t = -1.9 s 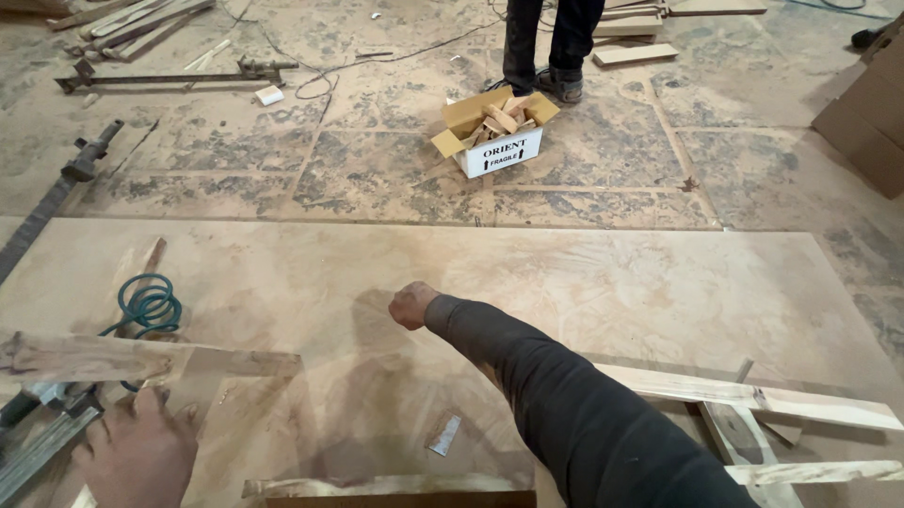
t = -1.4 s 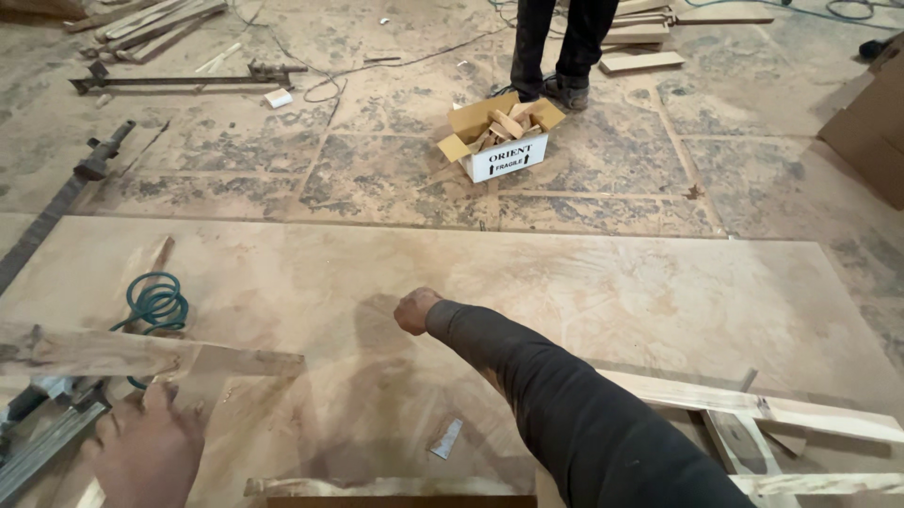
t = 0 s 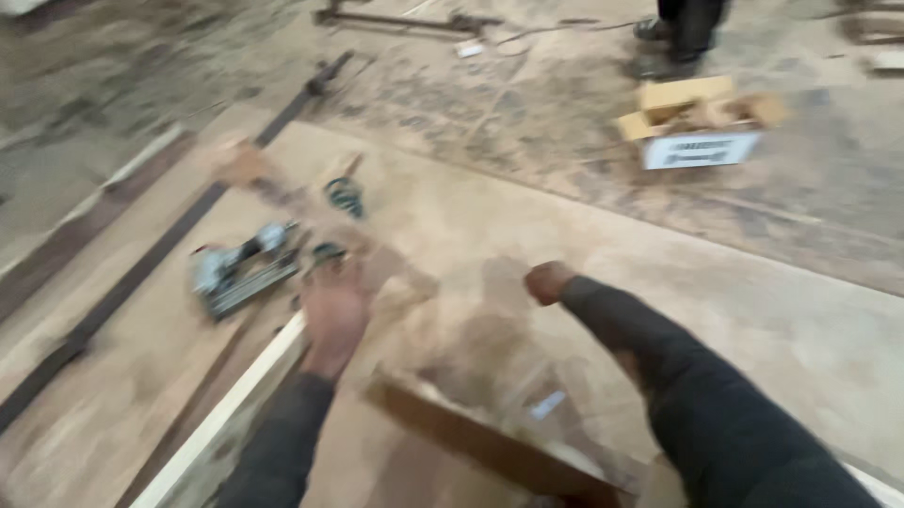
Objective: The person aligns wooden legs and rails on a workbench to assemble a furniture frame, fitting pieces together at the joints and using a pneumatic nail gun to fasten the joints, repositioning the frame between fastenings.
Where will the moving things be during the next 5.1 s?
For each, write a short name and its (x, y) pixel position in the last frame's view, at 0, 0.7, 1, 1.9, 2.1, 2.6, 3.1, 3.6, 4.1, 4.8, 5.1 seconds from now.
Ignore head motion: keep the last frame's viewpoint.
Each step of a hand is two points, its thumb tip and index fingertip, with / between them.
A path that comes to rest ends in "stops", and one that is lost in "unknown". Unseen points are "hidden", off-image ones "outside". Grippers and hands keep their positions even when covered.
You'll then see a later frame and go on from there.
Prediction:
left hand: (363, 290)/(355, 260) (368, 282)/(360, 241) (364, 281)/(362, 249) stops
right hand: (533, 294)/(535, 293) (534, 288)/(537, 292) (511, 291)/(509, 291) (514, 293)/(512, 293) (511, 293)/(511, 295) (502, 294)/(503, 296) (490, 299)/(495, 300) (496, 301)/(493, 302) (492, 309)/(492, 304) stops

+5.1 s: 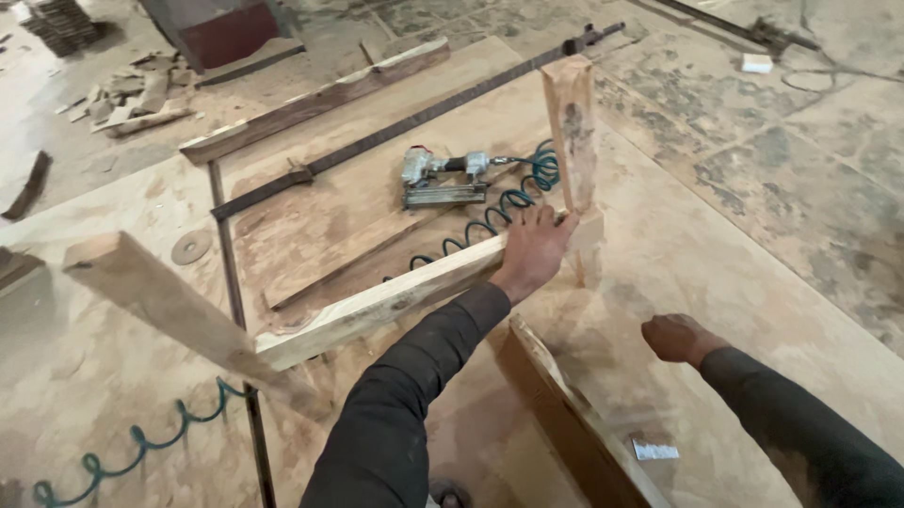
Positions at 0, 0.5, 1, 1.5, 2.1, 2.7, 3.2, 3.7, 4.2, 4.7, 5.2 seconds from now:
wooden frame of two legs joined by a rail: (407, 294) (402, 303) (415, 296) (419, 294) (422, 295) (439, 289) (435, 290) (428, 292) (422, 295) (416, 298) (410, 299)
left hand: (560, 237)/(575, 215) (562, 249)/(570, 218) (560, 252)/(567, 218) (565, 251)/(571, 219) (567, 239)/(581, 214) (578, 240)/(595, 212) (574, 239)/(593, 214) (568, 238)/(576, 219) (569, 240)/(575, 221) (564, 239)/(572, 222) (562, 236)/(572, 222)
right hand: (647, 335)/(647, 335) (631, 310)/(632, 311) (592, 244)/(598, 218) (578, 261)/(604, 214) (583, 251)/(597, 227) (593, 255)/(617, 230) (591, 252)/(616, 235) (589, 253)/(612, 231) (585, 253)/(610, 225) (583, 253)/(608, 230) (586, 254)/(608, 234)

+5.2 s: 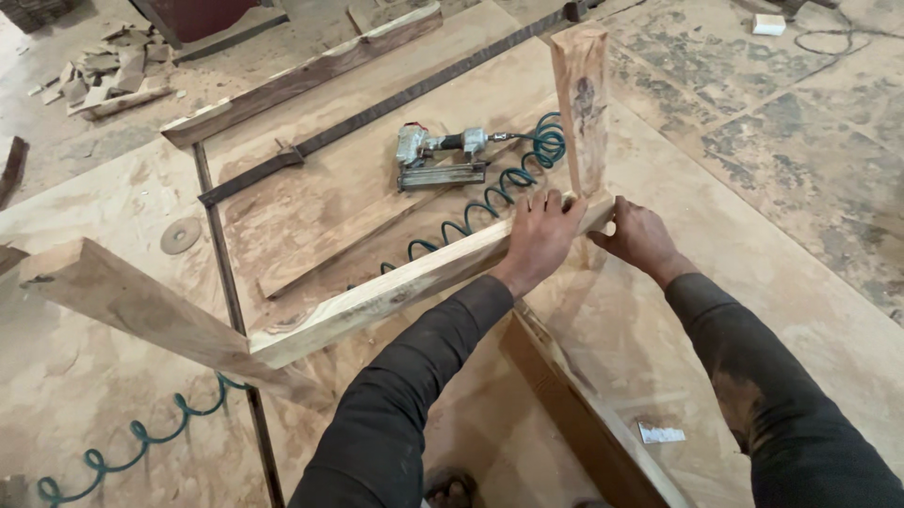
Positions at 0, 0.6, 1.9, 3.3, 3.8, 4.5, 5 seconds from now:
wooden frame of two legs joined by a rail: (410, 285) (415, 284) (420, 289) (434, 278) stops
right hand: (592, 234)/(615, 212) (652, 186)/(645, 186) (626, 176)/(614, 188) (595, 235)/(616, 194) (595, 234)/(617, 194) (595, 235)/(618, 195) (595, 233)/(612, 206)

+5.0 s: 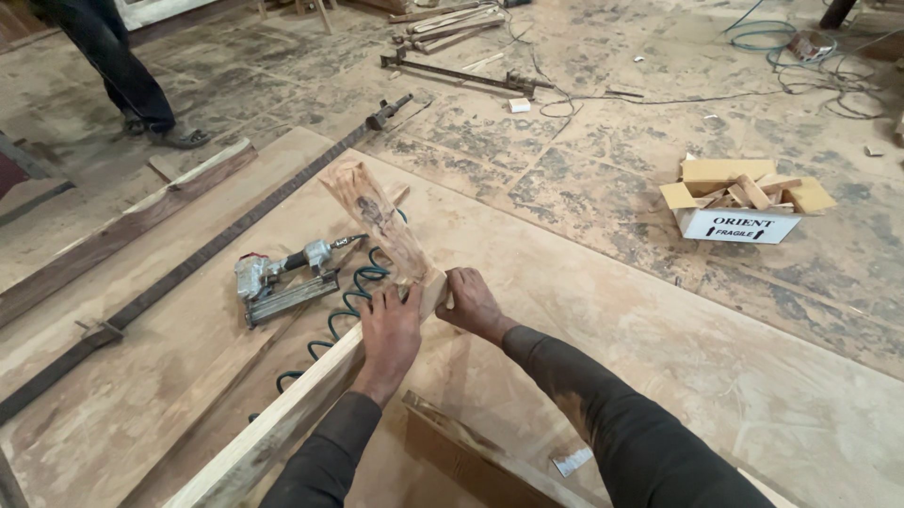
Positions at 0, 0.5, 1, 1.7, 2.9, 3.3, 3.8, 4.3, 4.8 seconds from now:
wooden frame of two legs joined by a rail: (304, 404) (307, 400) (309, 399) (312, 396) (314, 397) (316, 397) (328, 383) (326, 384) (295, 417)
right hand: (442, 305)/(446, 277) (447, 299)/(452, 279) (452, 291)/(456, 287) (447, 237)/(425, 255) (432, 240)/(423, 269) (431, 241)/(423, 271) (432, 242)/(426, 269) (431, 242)/(427, 269) (421, 268)/(424, 247)

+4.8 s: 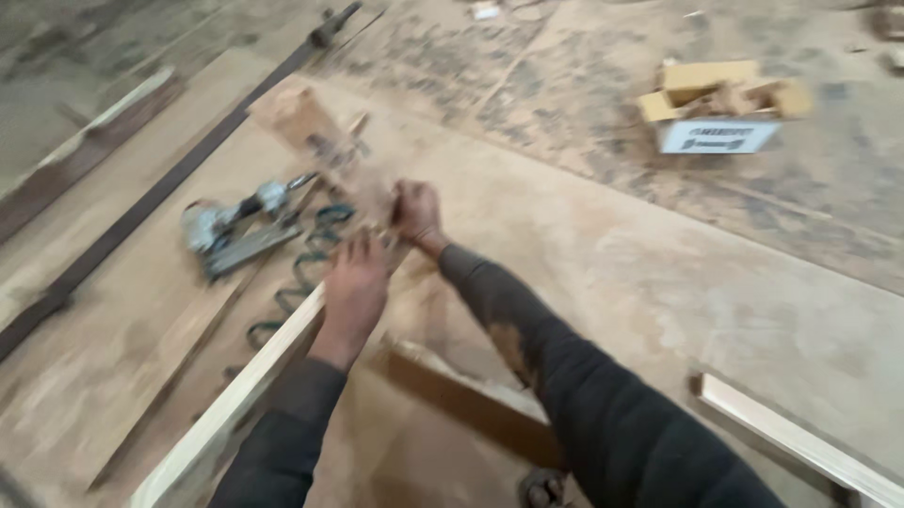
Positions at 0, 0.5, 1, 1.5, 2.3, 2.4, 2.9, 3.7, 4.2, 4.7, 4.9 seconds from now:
wooden frame of two legs joined by a rail: (268, 370) (242, 404) (238, 408) (275, 391) (298, 389) (300, 387) (293, 393) (300, 395) stops
wide brown wooden plank with a shaped edge: (480, 402) (480, 402) (480, 402) (480, 402) (515, 412) (514, 409) (527, 387) (507, 370) (493, 366) stops
left hand: (379, 263)/(373, 236) (364, 268)/(371, 251) (364, 270)/(367, 255) (436, 263)/(428, 255) (465, 358)/(427, 365) (469, 357)/(426, 361) (500, 342)/(450, 349) (456, 313)/(438, 320) (456, 305)/(431, 312) stops
right hand: (387, 202)/(389, 179) (398, 169)/(395, 202) (398, 172)/(395, 203) (412, 177)/(407, 198) (441, 168)/(437, 177) (440, 168)/(437, 177) (438, 167)/(433, 179) (440, 173)/(432, 179) (436, 184)/(420, 198) (440, 181)/(424, 195) (440, 178)/(424, 191)

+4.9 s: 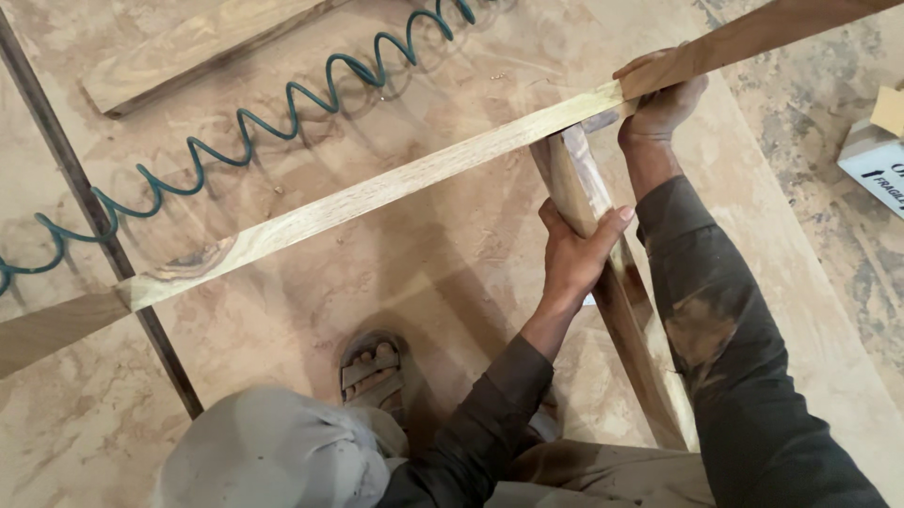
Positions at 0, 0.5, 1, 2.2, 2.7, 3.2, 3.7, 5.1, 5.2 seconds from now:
wooden frame of two legs joined by a rail: (379, 190) (375, 193) (392, 207) (383, 229) (384, 230) (384, 234) (388, 226) (376, 236) (375, 236)
wide brown wooden plank with a shaped edge: (629, 294) (623, 292) (608, 280) (594, 274) (593, 273) (592, 275) (590, 271) stops
left hand: (624, 210)/(567, 197) (626, 209)/(567, 194) (621, 209)/(565, 194) (549, 171)/(514, 143) (554, 168)/(520, 142) (555, 172)/(522, 143) (557, 167)/(521, 137) (553, 176)/(521, 144) (553, 176)/(521, 144)
right hand: (697, 51)/(660, 53) (696, 51)/(660, 53) (688, 36)/(653, 40) (658, 31)/(623, 41) (661, 36)/(624, 47) (666, 40)/(629, 45) (667, 41)/(632, 48) (662, 51)/(633, 58) (662, 52)/(630, 56)

